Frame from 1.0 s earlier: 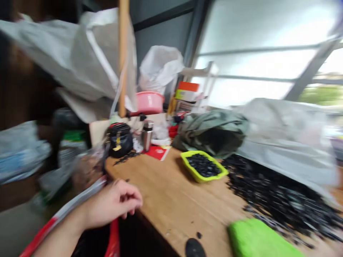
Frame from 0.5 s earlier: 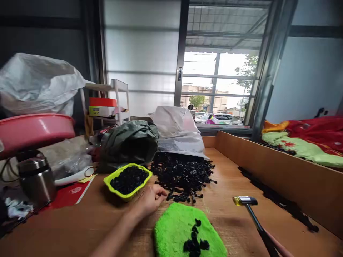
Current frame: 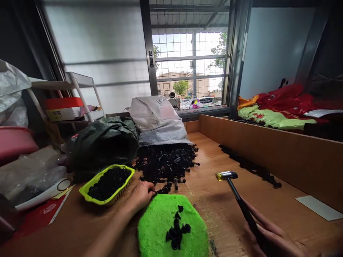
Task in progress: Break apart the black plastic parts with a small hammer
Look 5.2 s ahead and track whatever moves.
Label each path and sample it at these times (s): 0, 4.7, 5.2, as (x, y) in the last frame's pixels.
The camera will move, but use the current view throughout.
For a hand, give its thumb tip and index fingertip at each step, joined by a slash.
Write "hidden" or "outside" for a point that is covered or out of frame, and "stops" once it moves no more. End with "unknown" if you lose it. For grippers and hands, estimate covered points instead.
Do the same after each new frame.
branched black plastic part: (162, 190) (149, 210) (149, 209)
left hand: (153, 194)/(156, 196) (154, 206)/(150, 205) (153, 205)/(150, 204)

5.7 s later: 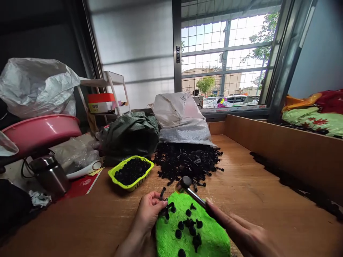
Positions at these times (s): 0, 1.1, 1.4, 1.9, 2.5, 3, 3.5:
small hammer with black handle: (204, 204) (206, 207) (217, 207) (219, 208) (221, 209) (213, 216) (221, 208)
branched black plastic part: (166, 203) (168, 202) (178, 196) stops
left hand: (171, 200)/(163, 199) (173, 199)/(165, 200) (183, 193)/(175, 193) (184, 196)/(178, 196) (181, 196)/(175, 196) (183, 198)/(175, 198) (180, 195)/(173, 193)
right hand: (223, 233)/(202, 204) (227, 229)/(208, 202) (238, 230)/(221, 206) unknown

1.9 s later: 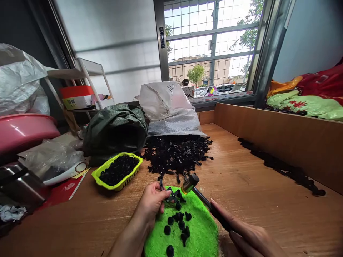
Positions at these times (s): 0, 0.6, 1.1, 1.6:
small hammer with black handle: (207, 199) (209, 201) (201, 208) (209, 199)

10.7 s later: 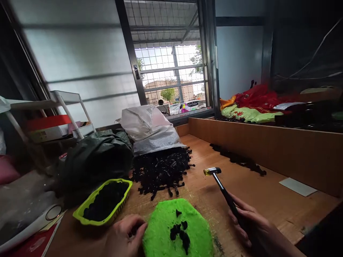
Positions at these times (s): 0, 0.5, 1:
left hand: (148, 216)/(147, 225) (154, 187)/(157, 183) (132, 210)/(134, 211)

